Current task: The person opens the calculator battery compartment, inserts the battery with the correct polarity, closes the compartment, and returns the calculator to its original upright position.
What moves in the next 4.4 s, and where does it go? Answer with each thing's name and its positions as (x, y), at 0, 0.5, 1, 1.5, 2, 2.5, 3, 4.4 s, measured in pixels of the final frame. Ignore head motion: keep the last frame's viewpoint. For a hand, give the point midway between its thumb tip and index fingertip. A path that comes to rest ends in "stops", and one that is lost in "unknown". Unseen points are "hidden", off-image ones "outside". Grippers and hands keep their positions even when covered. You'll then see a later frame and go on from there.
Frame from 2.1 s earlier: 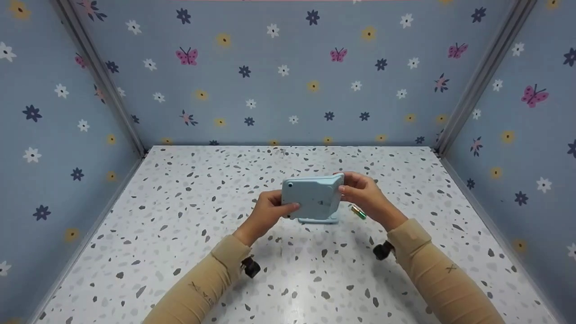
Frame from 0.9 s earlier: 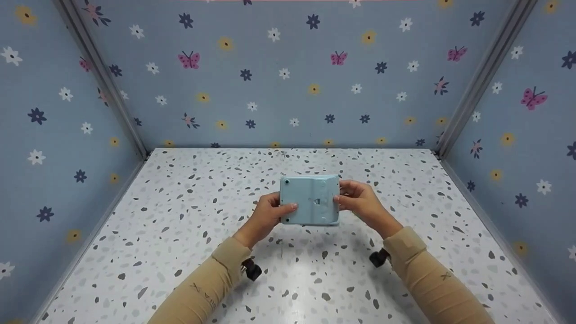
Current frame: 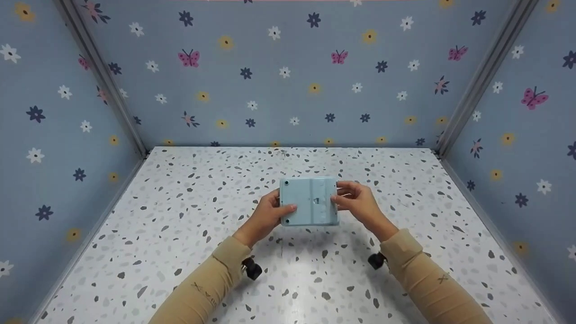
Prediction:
light blue battery cover: (322, 201) (323, 200) (324, 199) (324, 199) (326, 199) (329, 199) (328, 198) (340, 188)

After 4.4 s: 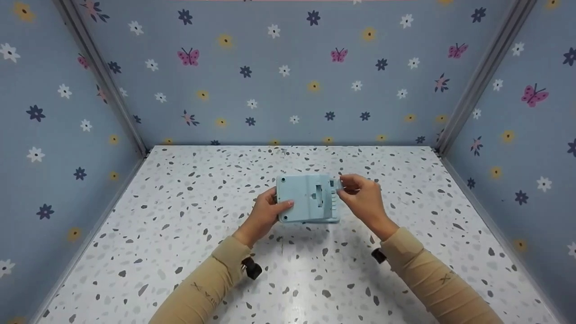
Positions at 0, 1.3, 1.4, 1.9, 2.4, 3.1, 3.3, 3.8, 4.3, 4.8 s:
light blue battery cover: (340, 186) hidden hidden (350, 218) (351, 226) (354, 230) stops
right hand: (332, 181) (339, 205) (340, 207) (343, 216) (345, 222) (346, 226) (346, 225) (350, 210) (352, 199) (351, 198)

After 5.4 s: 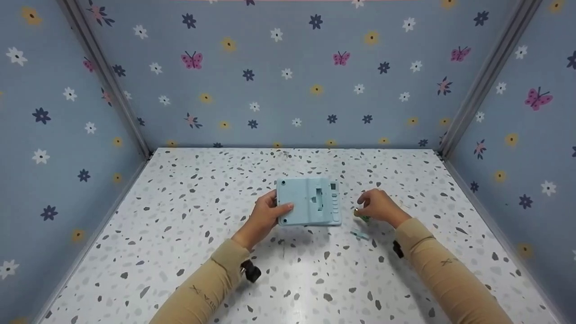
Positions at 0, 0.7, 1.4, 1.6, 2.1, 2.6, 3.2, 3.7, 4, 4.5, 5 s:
green and gold battery: (362, 215) (359, 212) (361, 204) (361, 199) (360, 190) (356, 186) (352, 185) (347, 186) (342, 188) (336, 193) (329, 197)
right hand: (349, 205) (349, 209) (351, 202) (351, 197) (351, 187) (348, 184) (343, 184) (338, 185) (333, 186) (327, 188) (320, 190)

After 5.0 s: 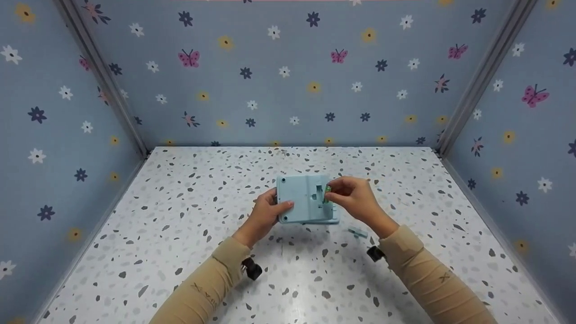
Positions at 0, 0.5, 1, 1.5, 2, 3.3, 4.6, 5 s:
right hand: (318, 188) (316, 186) (314, 187) (315, 185) (319, 182) (318, 182) (331, 182) (338, 184)

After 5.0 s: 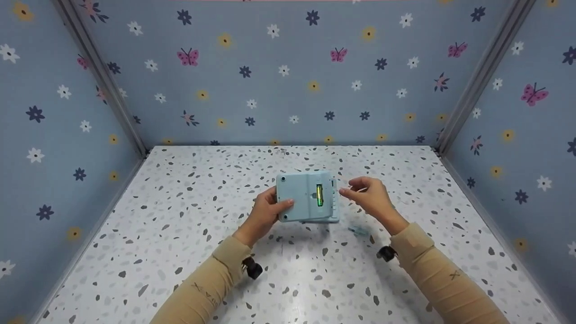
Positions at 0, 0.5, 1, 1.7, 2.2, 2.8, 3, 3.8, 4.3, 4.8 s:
light blue battery cover: (358, 231) (358, 231) (358, 231) (358, 231) (355, 230) (353, 230) (353, 226) (348, 203) (340, 195) (332, 194)
right hand: (338, 183) (342, 190) (344, 202) (347, 218) (347, 227) (347, 229) (346, 223) (340, 197) (333, 194) (324, 192)

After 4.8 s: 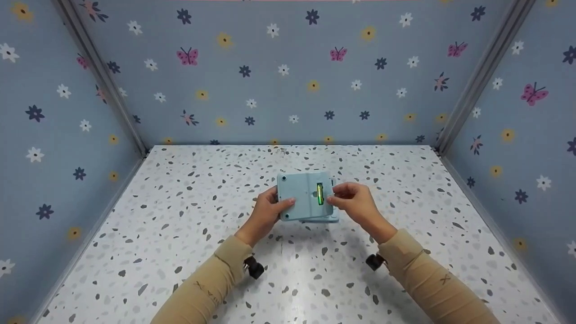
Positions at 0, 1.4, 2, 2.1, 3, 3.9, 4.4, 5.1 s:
light blue battery cover: (331, 193) (322, 194) (319, 195) (319, 195) (320, 196) (321, 196) (321, 195) hidden
left hand: (288, 188) (288, 189) (290, 189) (291, 189) (290, 190) (290, 191) (292, 190) (295, 197)
right hand: (323, 192) (313, 190) (314, 191) (314, 192) (318, 187) (317, 188) (320, 184) (324, 180)

